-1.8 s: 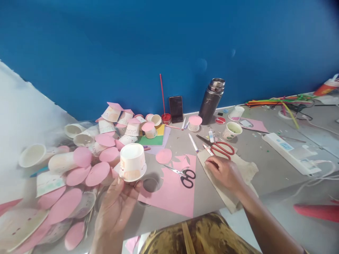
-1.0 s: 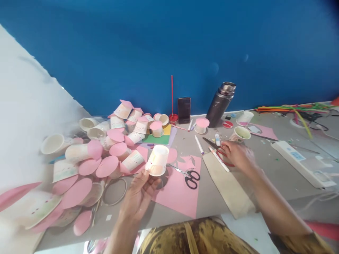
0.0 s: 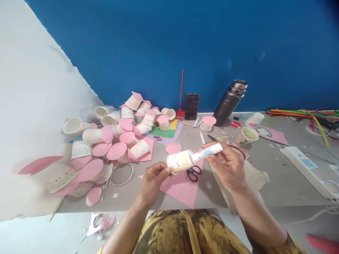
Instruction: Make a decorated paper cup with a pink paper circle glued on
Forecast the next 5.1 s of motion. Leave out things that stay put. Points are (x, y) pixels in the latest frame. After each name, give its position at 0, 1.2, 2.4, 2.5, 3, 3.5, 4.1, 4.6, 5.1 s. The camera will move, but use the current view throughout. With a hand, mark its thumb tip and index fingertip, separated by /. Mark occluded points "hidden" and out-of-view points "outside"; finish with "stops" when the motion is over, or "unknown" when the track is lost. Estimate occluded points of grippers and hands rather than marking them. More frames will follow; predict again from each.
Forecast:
white decorated paper cup: (180, 162) (178, 169) (180, 175) (180, 176) (179, 171) (179, 176) (181, 179) (183, 183) (178, 172)
white glue stick: (208, 152) (205, 158) (204, 158) (204, 158) (209, 171) (210, 166) (209, 174) (207, 163) (209, 168)
left hand: (172, 168)/(170, 173) (167, 173)/(163, 178) (166, 174)/(164, 177) (166, 174)/(164, 177) (166, 167)/(165, 167) (167, 169)/(168, 167) (170, 174)/(167, 176) (170, 178)/(168, 178) (165, 168)/(164, 167)
right hand: (205, 155)/(202, 149) (198, 160)/(202, 158) (197, 158)/(201, 160) (197, 157)/(200, 159) (202, 169)/(205, 172) (208, 166)/(209, 167) (200, 174)/(202, 175) (200, 164)/(204, 166) (205, 163)/(206, 168)

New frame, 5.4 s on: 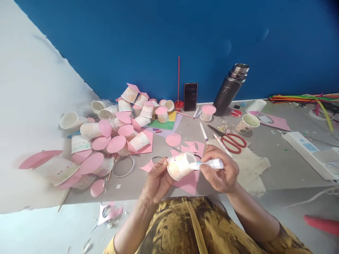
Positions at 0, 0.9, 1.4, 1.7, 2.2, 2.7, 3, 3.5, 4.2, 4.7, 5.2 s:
white decorated paper cup: (181, 166) (177, 164) (178, 164) (186, 137) (189, 138) (189, 134) (193, 127) (193, 132) stops
white glue stick: (209, 164) (203, 162) (206, 143) (224, 134) (213, 129) (200, 127) (201, 122) (198, 126) (196, 132) (187, 141) (171, 151)
pink paper circle: (173, 140) (173, 140) (173, 140) (173, 140) (173, 140) (173, 140) (173, 140) (173, 138) (170, 141) (168, 152) (154, 155)
left hand: (169, 161)/(168, 162) (166, 161)/(165, 162) (166, 162)/(167, 163) (177, 141)/(175, 143) (181, 141)/(178, 143) (182, 138)/(181, 141) (170, 143)/(166, 135) (170, 141)/(165, 133) (164, 152)/(171, 152) (149, 148)/(159, 136) (150, 138)/(164, 137)
right hand: (202, 164)/(203, 165) (199, 158)/(201, 162) (202, 142)/(204, 145) (224, 130)/(222, 126) (214, 132)/(213, 132) (200, 132)/(198, 134) (201, 127)/(198, 129) (200, 129)/(196, 129) (189, 134)/(192, 143) (178, 145)/(186, 150) (171, 154)/(171, 149)

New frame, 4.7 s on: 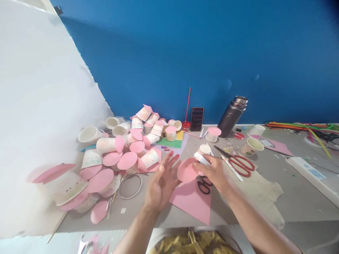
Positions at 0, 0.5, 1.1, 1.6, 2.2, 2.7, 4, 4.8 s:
white glue stick: (202, 159) (188, 170) (184, 170) (184, 170) (183, 180) (184, 180) (178, 182) (181, 181)
pink paper circle: (188, 170) (176, 172) (181, 172) (184, 169) (184, 180) (183, 182) (177, 182) (180, 181)
left hand: (169, 165)/(175, 153) (167, 155)/(178, 155) (163, 167)/(178, 156) (162, 162)/(179, 154) (170, 160)/(183, 164) (169, 162)/(183, 163) (162, 167)/(181, 164) (161, 171)/(180, 164)
right hand: (193, 163)/(200, 170) (189, 172)/(187, 167) (182, 170)/(183, 169) (187, 171)/(182, 168) (187, 179)/(180, 180) (189, 180)/(183, 178) (181, 181)/(175, 180) (181, 180)/(179, 177)

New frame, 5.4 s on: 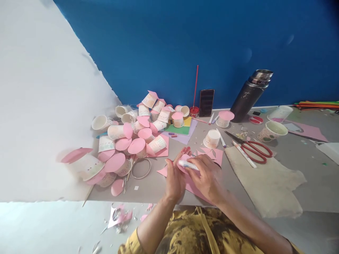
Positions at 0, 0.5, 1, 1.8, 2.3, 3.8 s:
white glue stick: (188, 165) (192, 162) (189, 160) (192, 165) (200, 159) (244, 153)
pink paper circle: (185, 164) (186, 164) (186, 170) (186, 168) (192, 165) (216, 134)
left hand: (166, 156)/(185, 147) (167, 162)/(178, 147) (171, 163)/(180, 150) (174, 164)/(185, 153) (179, 155)/(189, 152) (217, 142)/(221, 125)
right hand: (187, 164)/(187, 163) (190, 162)/(190, 159) (189, 160)/(188, 158) (189, 164)/(192, 164) (196, 159)/(197, 159) (243, 153)/(240, 151)

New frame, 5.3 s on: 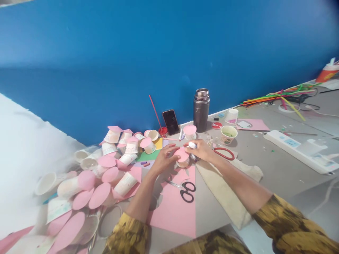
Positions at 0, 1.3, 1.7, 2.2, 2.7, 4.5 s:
white glue stick: (192, 145) (194, 150) (193, 151) (193, 153) (193, 157) (197, 158)
left hand: (181, 156)/(181, 148) (176, 153)/(175, 147) (179, 156)/(177, 148) (180, 160)/(178, 150) (178, 161)/(178, 154) (181, 171)/(174, 155)
right hand: (185, 149)/(183, 147) (187, 151)/(187, 150) (185, 155)/(185, 150) (186, 156)/(184, 149) (188, 158)/(184, 152) (192, 156)/(191, 154)

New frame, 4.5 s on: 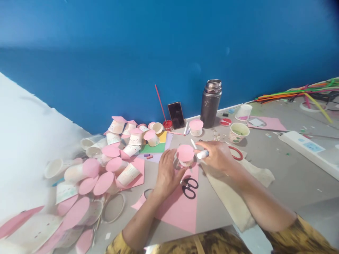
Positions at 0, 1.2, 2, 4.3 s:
white decorated paper cup: (185, 159) (176, 156) (181, 146) (70, 172)
pink paper circle: (185, 152) (164, 147) (178, 133) (64, 163)
left hand: (184, 167)/(178, 150) (170, 156)/(161, 138) (179, 156)/(179, 158) (76, 179)/(74, 182)
right hand: (197, 152)/(195, 150) (189, 160)/(190, 162) (188, 153)/(194, 154) (191, 154)/(199, 160)

